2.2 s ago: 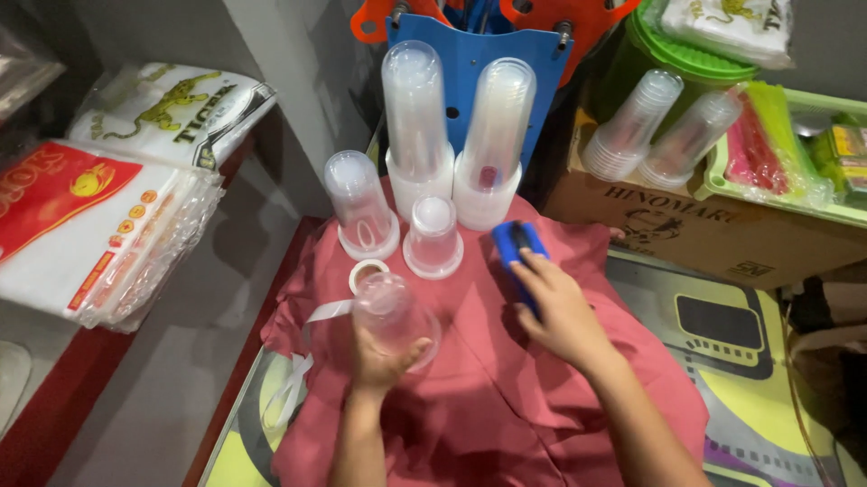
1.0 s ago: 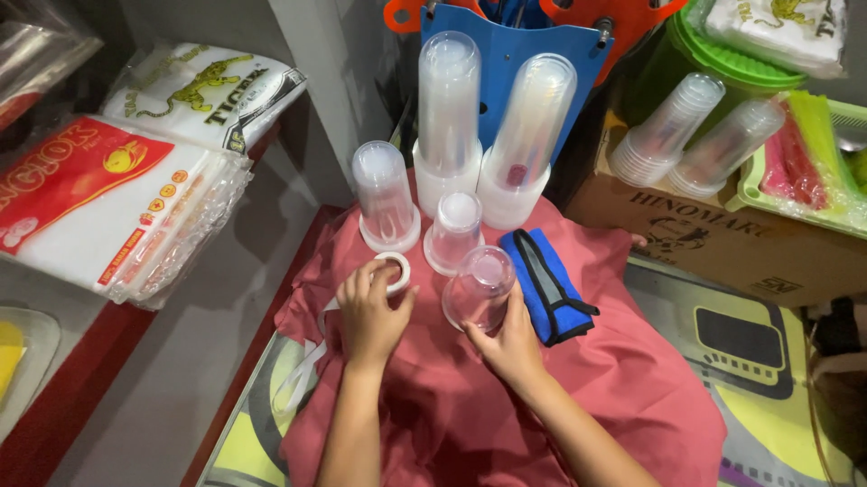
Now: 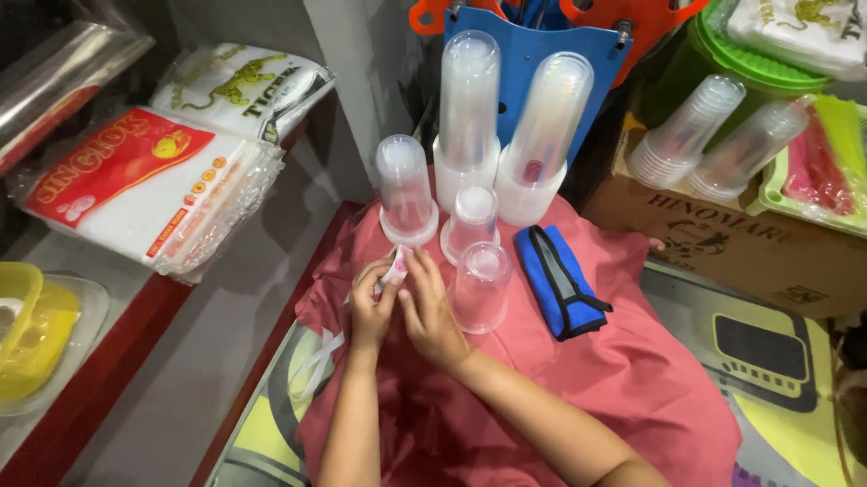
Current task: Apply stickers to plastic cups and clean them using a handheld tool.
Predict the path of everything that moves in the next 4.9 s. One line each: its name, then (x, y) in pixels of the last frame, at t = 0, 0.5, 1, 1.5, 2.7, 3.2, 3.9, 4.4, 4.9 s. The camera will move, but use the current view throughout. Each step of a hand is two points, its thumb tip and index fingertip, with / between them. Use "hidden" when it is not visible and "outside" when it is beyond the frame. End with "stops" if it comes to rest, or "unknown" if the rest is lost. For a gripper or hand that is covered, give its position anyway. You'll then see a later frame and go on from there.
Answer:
clear plastic cup: (481, 287) (481, 287) (481, 287) (481, 287) (481, 287) (470, 290) (419, 292) (451, 293) (454, 295)
small round pink sticker: (401, 265) (402, 269) (397, 272) (406, 270) (479, 267) (501, 281) (530, 300) (473, 321) (476, 316)
left hand: (397, 277)/(398, 274) (400, 278)/(397, 280) (395, 277)/(392, 283) (402, 289)/(398, 287) (448, 318)/(428, 284) (461, 326)/(422, 291) (392, 312)/(362, 280) (454, 312)/(398, 250) (464, 322)/(405, 255)
right hand: (404, 294)/(403, 257) (404, 283)/(402, 255) (400, 283)/(396, 264) (413, 277)/(401, 269) (471, 295)/(458, 278) (458, 289)/(476, 245) (540, 309)/(547, 276) (486, 330)/(499, 327) (488, 325)/(503, 326)

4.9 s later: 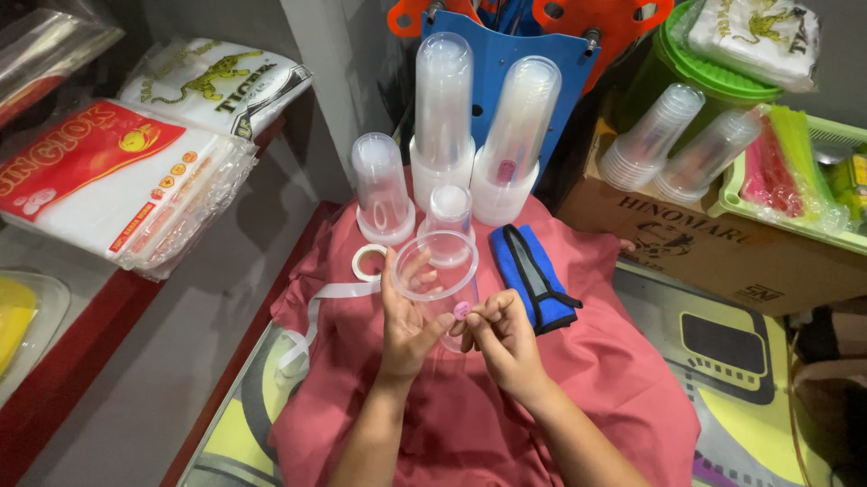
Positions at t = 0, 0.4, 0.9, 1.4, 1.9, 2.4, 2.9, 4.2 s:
clear plastic cup: (440, 287) (443, 287) (441, 289) (446, 277) (456, 275) (465, 275) (463, 276) (465, 268)
small round pink sticker: (462, 310) (463, 317) (453, 320) (449, 291) (457, 294) (472, 281) (470, 282) hidden
left hand: (450, 314)/(392, 249) (463, 319)/(384, 255) (456, 318)/(384, 255) (457, 293)/(417, 234) (461, 297)/(429, 231) (445, 313)/(444, 251) (451, 308)/(437, 252) (474, 311)/(431, 266)
right hand: (474, 318)/(488, 319) (471, 314)/(485, 314) (465, 318)/(485, 321) (442, 341)/(468, 273) (438, 330)/(477, 271) (458, 329)/(494, 267) (470, 332)/(496, 272) (486, 292)/(493, 291)

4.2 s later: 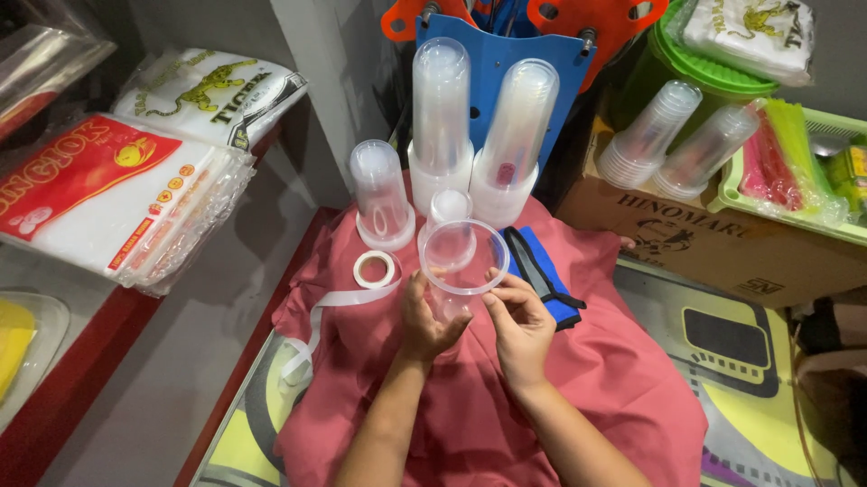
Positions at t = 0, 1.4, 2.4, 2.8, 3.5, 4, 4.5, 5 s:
clear plastic cup: (462, 271) (573, 54) (535, 115) (533, 121) (531, 121) (531, 118) (531, 94) (531, 94)
left hand: (472, 313)/(428, 269) (408, 310)/(398, 265) (406, 303)/(399, 262) (406, 303)/(399, 263) (406, 303)/(399, 263) (411, 274)/(389, 256) (410, 248)/(359, 189) (417, 242)/(374, 186)
right hand: (484, 294)/(491, 293) (625, 35)/outside (560, 106)/(542, 69) (555, 114)/(540, 76) (553, 116)/(538, 78) (537, 113)/(531, 74) (389, 172)/(371, 136) (379, 171)/(384, 130)

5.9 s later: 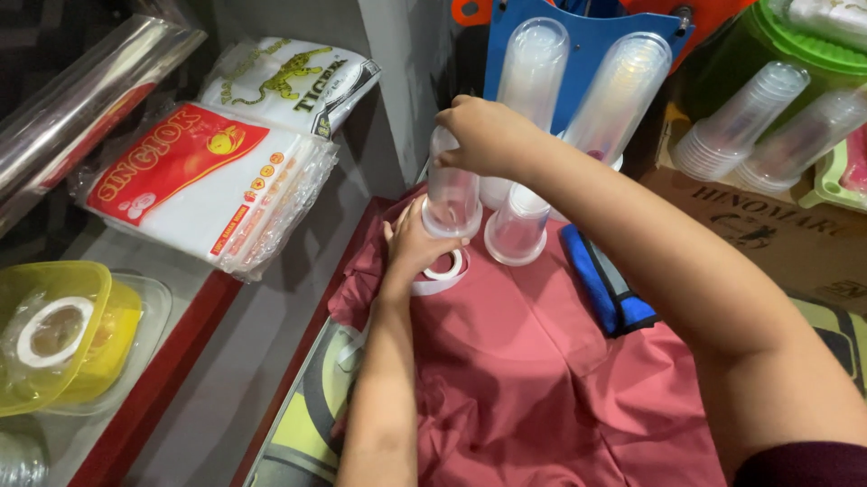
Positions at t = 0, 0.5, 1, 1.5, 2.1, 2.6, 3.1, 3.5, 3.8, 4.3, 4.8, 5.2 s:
blue cloth with black trim: (606, 287) (606, 287) (606, 287) (606, 287) (596, 264) (594, 259) (581, 269) (571, 261) (574, 261) (567, 259) (560, 260) (544, 257)
clear plastic cup: (452, 183) (450, 166) (466, 99) (543, 262) (511, 263) (507, 257) (520, 275) (516, 270) (512, 265) (512, 269) (509, 273) (498, 267)
left hand: (466, 245)/(429, 194) (466, 243)/(426, 199) (468, 242)/(420, 199) (505, 319)/(476, 220) (536, 323)/(490, 250) (532, 320)/(487, 236) (533, 317)/(508, 243) (531, 313)/(511, 243) (522, 303)/(501, 242) (532, 310)/(500, 241) (538, 316)/(495, 244) (523, 303)/(482, 244)
right hand: (442, 159)/(444, 125) (451, 146)/(425, 99) (530, 76)/outside (567, 231)/(534, 182) (558, 271)/(571, 244) (579, 267)/(577, 237) (568, 291)/(603, 239) (572, 289)/(599, 238) (575, 290)/(595, 242) (560, 290)/(579, 241) (560, 284)/(575, 244) (528, 302)/(557, 247)

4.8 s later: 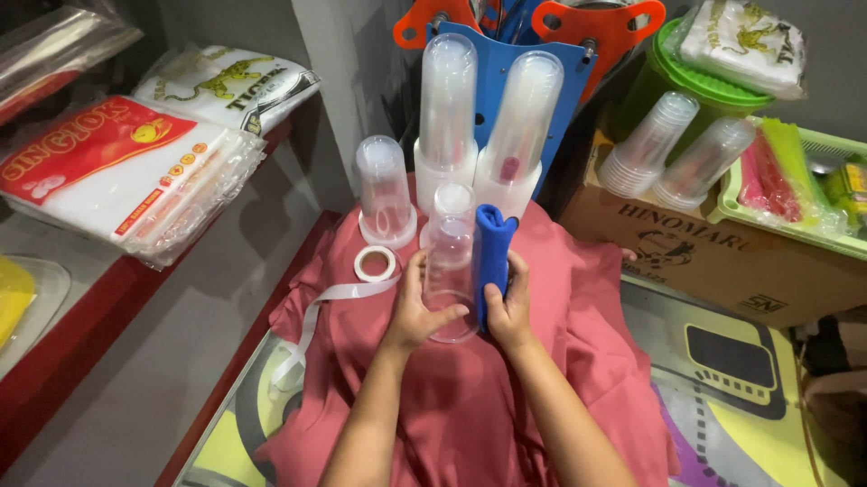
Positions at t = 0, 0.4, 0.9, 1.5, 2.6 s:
blue cloth with black trim: (492, 262) (478, 259) (486, 266) (481, 258) (475, 258)
left hand: (472, 314)/(435, 248) (458, 303)/(423, 248) (459, 306)/(428, 246) (451, 296)/(429, 254) (458, 297)/(417, 247)
right hand: (491, 284)/(506, 248) (463, 301)/(490, 251) (487, 291)/(501, 248) (493, 282)/(499, 245) (458, 300)/(489, 243)

